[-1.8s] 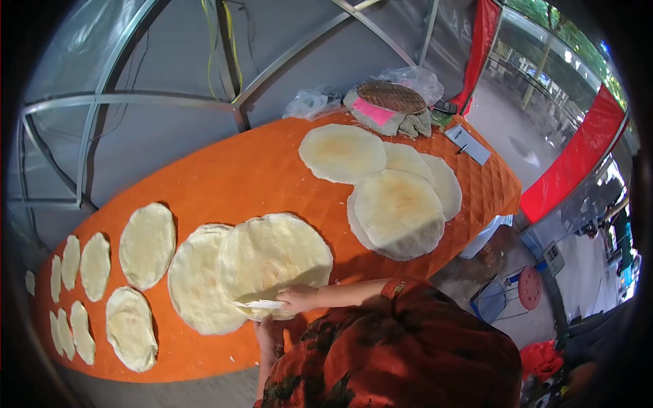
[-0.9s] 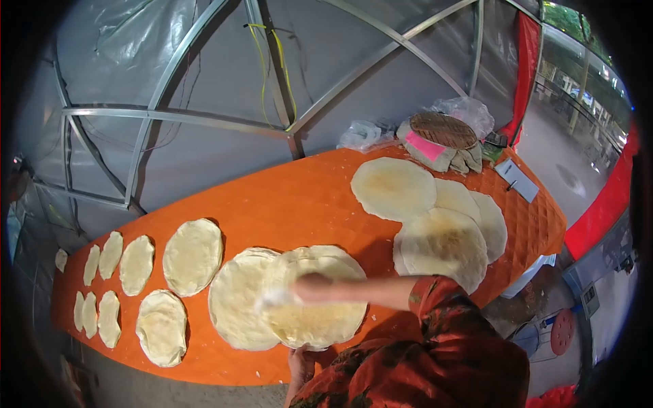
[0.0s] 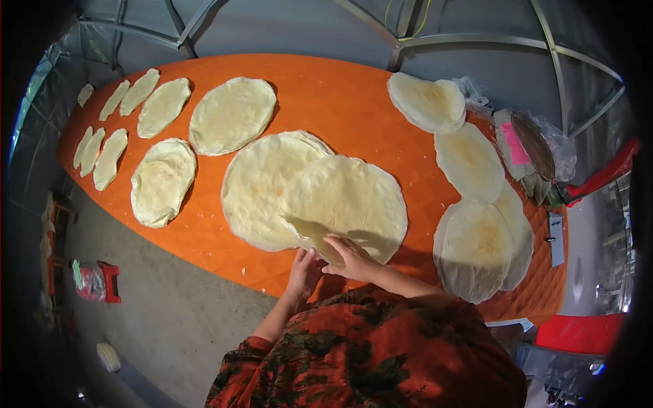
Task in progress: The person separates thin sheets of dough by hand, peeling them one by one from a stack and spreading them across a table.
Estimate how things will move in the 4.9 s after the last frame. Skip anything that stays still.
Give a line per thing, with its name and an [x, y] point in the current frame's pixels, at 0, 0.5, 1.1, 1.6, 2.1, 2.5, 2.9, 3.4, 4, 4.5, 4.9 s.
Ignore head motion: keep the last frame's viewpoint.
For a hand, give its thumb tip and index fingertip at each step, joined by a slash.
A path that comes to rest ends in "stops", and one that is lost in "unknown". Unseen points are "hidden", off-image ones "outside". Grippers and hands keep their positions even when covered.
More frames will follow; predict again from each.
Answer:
thin round dough sheet: [345, 207] [318, 218] [337, 218] [324, 152] [330, 221] [333, 220] [335, 217] [338, 213] [357, 209] [406, 124] [416, 146]
left hand: [311, 250]/[316, 241] [304, 246]/[313, 239] [308, 255]/[312, 248] [302, 258]/[311, 247] [312, 258]/[313, 249] [314, 257]/[314, 247] [316, 260]/[315, 250] [315, 257]/[315, 247] [311, 260]/[309, 249] [309, 262]/[308, 253] [309, 262]/[310, 256]
right hand: [326, 268]/[329, 238] [324, 270]/[327, 245] [338, 232]/[340, 232] [366, 170]/[364, 174] [323, 261]/[329, 255] [314, 251]/[320, 252] [308, 252]/[315, 249] [298, 238]/[307, 230] [325, 177]/[323, 175] [462, 142]/[460, 136] [399, 221]/[403, 213]

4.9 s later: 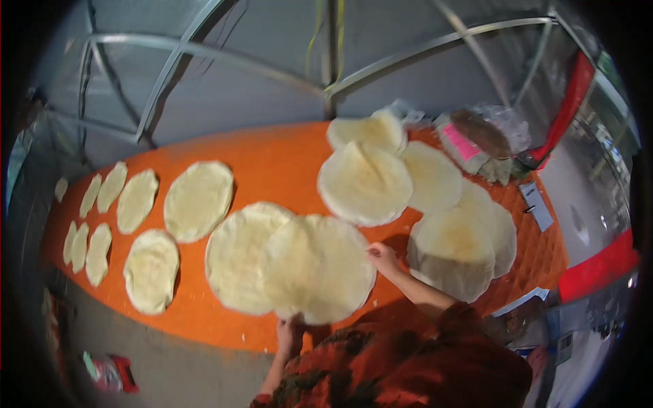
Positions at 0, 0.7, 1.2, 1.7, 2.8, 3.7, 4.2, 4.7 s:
thin round dough sheet: [367, 131] [367, 131] [367, 131] [367, 131] [367, 131] [401, 113] [426, 216] [400, 115]
thin round dough sheet: [318, 268] [317, 258] [318, 232] [322, 259] [478, 200] stops
left hand: [296, 316]/[296, 310] [299, 312]/[296, 308] [297, 314]/[297, 305] [304, 307]/[312, 302] [341, 267]/[338, 260] [338, 250]/[335, 248] [328, 189]/[322, 192] [324, 205]/[319, 204]
right hand: [366, 256]/[368, 248] [324, 240]/[326, 244] [309, 282]/[317, 282] [338, 258]/[339, 259] [406, 153]/[414, 152] [454, 101]/[454, 93] [458, 210]/[458, 210] [434, 82]/[428, 82]

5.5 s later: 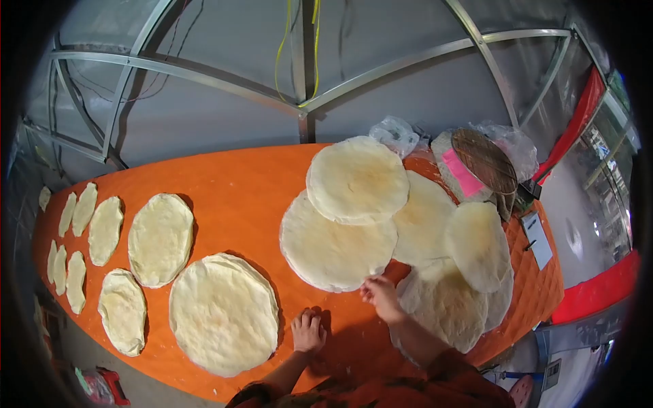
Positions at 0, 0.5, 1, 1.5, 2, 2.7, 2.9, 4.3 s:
thin round dough sheet: [223, 314] [223, 314] [223, 314] [219, 308] [199, 290] [212, 313] [213, 313] [275, 277]
left hand: [321, 328]/[319, 319] [289, 373]/[290, 368] [191, 377]/[196, 371] [185, 366]/[185, 361] [190, 361]/[193, 351] [200, 364]/[194, 348] [199, 365]/[193, 349] [200, 354]/[204, 351]
right hand: [369, 280]/[367, 281] [316, 350]/[315, 350] [230, 379]/[233, 368] [216, 357]/[219, 355] [193, 350]/[194, 349] [205, 364]/[209, 362] [203, 365]/[205, 361] [337, 336]/[341, 323]

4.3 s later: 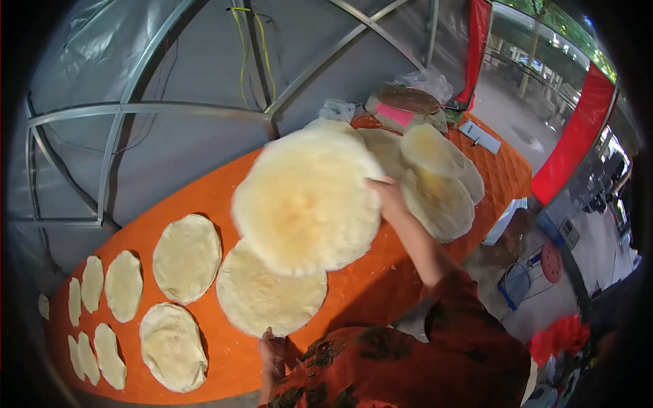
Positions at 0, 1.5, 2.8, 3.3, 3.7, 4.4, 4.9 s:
thin round dough sheet: [306, 202] [274, 225] [387, 200] stops
thin round dough sheet: hidden hidden [264, 277] [260, 279] [255, 244] [241, 267] [263, 165]
left hand: [268, 329]/[269, 327] [259, 326]/[259, 322] [260, 321]/[258, 321] [258, 323]/[256, 318] [258, 327]/[257, 323] [258, 330]/[258, 325] [260, 337]/[260, 333]
right hand: [366, 185]/[364, 182] [244, 222]/[251, 224] [270, 306]/[269, 304] [254, 315]/[254, 308] [247, 226]/[248, 229] [214, 240]/[217, 242] [295, 169]/[297, 169]

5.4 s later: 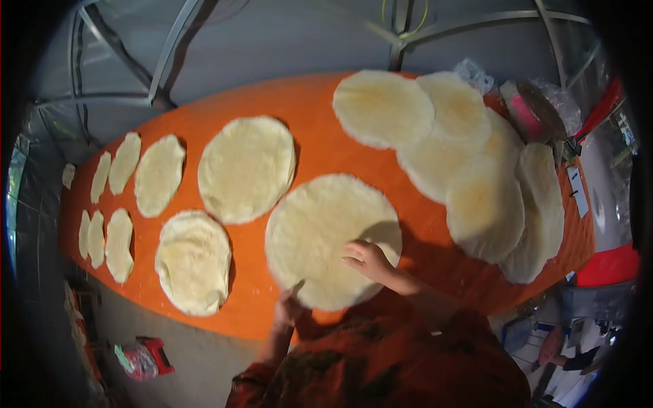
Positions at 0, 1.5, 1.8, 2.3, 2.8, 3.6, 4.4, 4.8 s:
thin round dough sheet: [333, 240] [350, 211] [321, 156] [305, 258] [305, 262] [325, 267] [456, 272] [440, 278]
thin round dough sheet: hidden hidden hidden hidden hidden [271, 278] [271, 278] [309, 263]
left hand: [297, 292]/[303, 282] [272, 302]/[275, 297] [252, 301]/[266, 293] [265, 300]/[268, 291] [266, 299]/[269, 293] [268, 296]/[273, 287] [265, 298]/[273, 287] [261, 293]/[272, 284]
right hand: [344, 260]/[346, 247] [370, 193]/[376, 194] [317, 215]/[327, 219] [282, 302]/[284, 297] [279, 308]/[283, 300] [299, 300]/[302, 298] [508, 241]/[517, 232] [297, 328]/[295, 311]

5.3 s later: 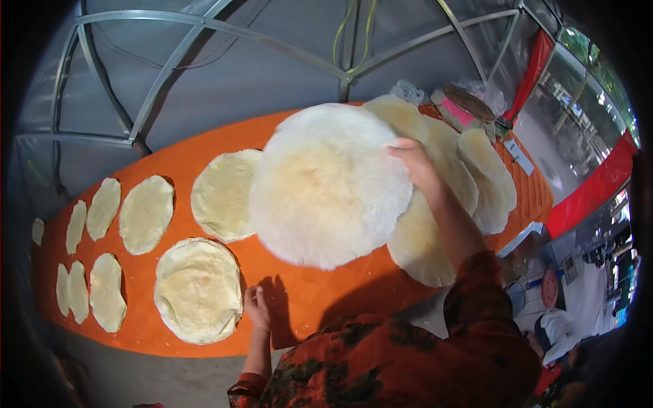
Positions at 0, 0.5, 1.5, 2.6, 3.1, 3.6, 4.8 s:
thin round dough sheet: [330, 186] [359, 188] stops
stack of dough sheets: [227, 195] [227, 195] [266, 222] [283, 257] [282, 256] [280, 253] [283, 263]
left hand: [260, 289]/[261, 289] [275, 296]/[268, 289] [226, 287]/[244, 275] [271, 299]/[278, 290] [280, 302]/[277, 288] [280, 299]/[276, 287] [274, 307]/[269, 299]
right hand: [388, 152]/[383, 149] [330, 215]/[329, 216] [311, 233]/[310, 232] [314, 309]/[301, 287] [301, 309]/[290, 289] [294, 302]/[289, 287] [276, 123]/[284, 123]

